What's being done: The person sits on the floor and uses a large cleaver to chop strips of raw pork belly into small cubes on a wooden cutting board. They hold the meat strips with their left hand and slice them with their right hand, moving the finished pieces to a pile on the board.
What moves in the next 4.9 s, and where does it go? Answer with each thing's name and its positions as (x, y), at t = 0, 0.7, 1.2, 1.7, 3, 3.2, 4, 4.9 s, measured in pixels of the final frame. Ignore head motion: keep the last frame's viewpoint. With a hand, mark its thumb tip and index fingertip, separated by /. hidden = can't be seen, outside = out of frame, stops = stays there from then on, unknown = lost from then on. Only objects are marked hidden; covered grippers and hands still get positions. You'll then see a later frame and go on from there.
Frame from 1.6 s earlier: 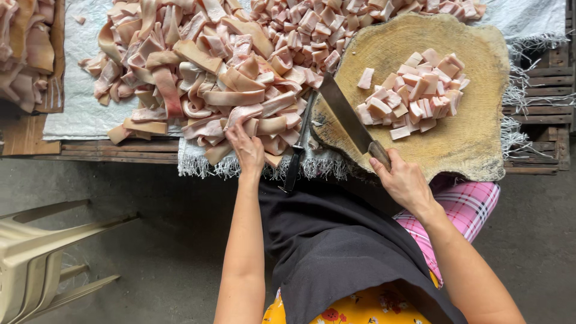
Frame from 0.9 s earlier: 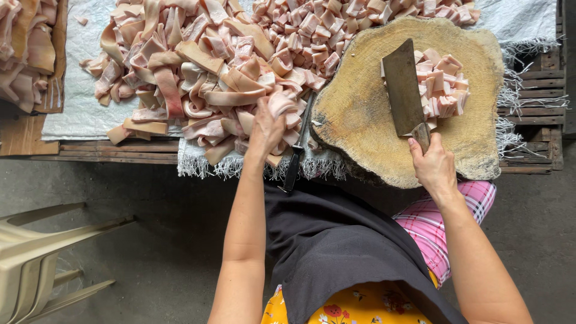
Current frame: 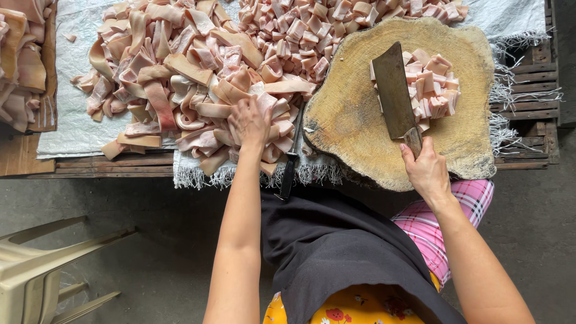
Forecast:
large steel cleaver: (395, 94) (394, 93) (391, 95) (385, 98) (364, 103) (383, 67) (339, 110) (409, 113)
pale pink pork strip: (262, 99) (257, 117) stops
tapered pork strip with rind: (288, 86) (288, 86) (298, 81) (342, 126) (341, 130) (343, 129) (339, 130) hidden
left hand: (271, 111)/(253, 98) (272, 93)/(263, 71) (290, 73)/(291, 70) (328, 129)/(323, 127) (330, 128)/(328, 126) (333, 127)/(331, 125) (335, 126)/(333, 122) (358, 99)/(365, 81)
right hand: (401, 145)/(419, 149) (401, 145)/(418, 147) (399, 146)/(417, 146) (399, 150)/(409, 147) (382, 155)/(393, 150) (387, 144)/(399, 140) (362, 156)/(376, 150) (405, 172)/(415, 174)

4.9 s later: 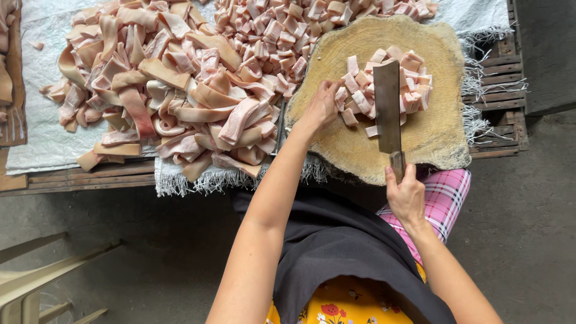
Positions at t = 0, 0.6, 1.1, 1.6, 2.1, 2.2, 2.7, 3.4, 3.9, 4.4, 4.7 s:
large steel cleaver: (388, 109) (387, 109) (363, 100) (358, 104) (360, 105) (360, 103) (362, 104) (362, 104) (362, 105) (357, 96) (349, 61)
pale pink pork strip: (238, 120) (238, 120) (238, 120) (237, 120) (254, 129) (254, 125) (245, 123) stops
long straight pork strip: hidden hidden hidden hidden hidden hidden hidden (243, 124) (252, 95) (323, 130) (322, 132)
left hand: (338, 98)/(343, 80) (338, 92)/(341, 100) (212, 110)/(202, 109) (244, 135)/(227, 130) (245, 121)/(252, 125) (241, 117)/(244, 120) (246, 128)/(231, 118) (244, 131)/(241, 121) (251, 102)/(251, 92) (304, 132)/(302, 131) (303, 136)/(300, 135)
right hand: (388, 167)/(398, 169) (389, 167)/(399, 164) (373, 165)/(380, 162) (375, 153)/(390, 149) (377, 154)/(393, 152) (377, 154)/(393, 152) (377, 155)/(392, 152) (376, 157)/(392, 153) (378, 156)/(393, 153) (377, 152)/(389, 146) (362, 141)/(375, 138)

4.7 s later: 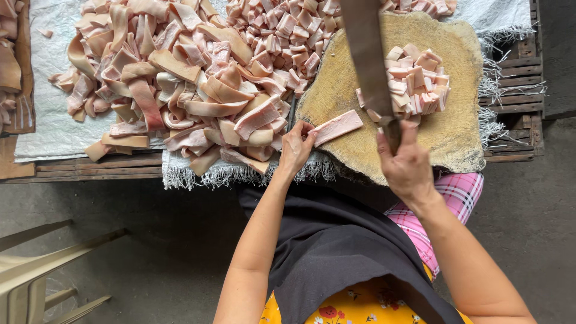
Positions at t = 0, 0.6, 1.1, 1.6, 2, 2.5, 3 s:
large steel cleaver: (368, 56) (367, 57) (373, 52) (355, 61) (334, 98) (321, 116) (369, 100)
left hand: (315, 131)/(311, 130) (317, 128)/(312, 128) (321, 123)/(318, 122) (322, 121)/(322, 118) (322, 122)/(322, 119) (244, 131)/(233, 126) (260, 116)/(260, 111)
right hand: (377, 139)/(390, 136) (374, 139)/(388, 136) (380, 127)/(390, 124) (378, 138)/(389, 131) (361, 148)/(372, 148) (351, 164)/(364, 159) (387, 150)/(403, 147)

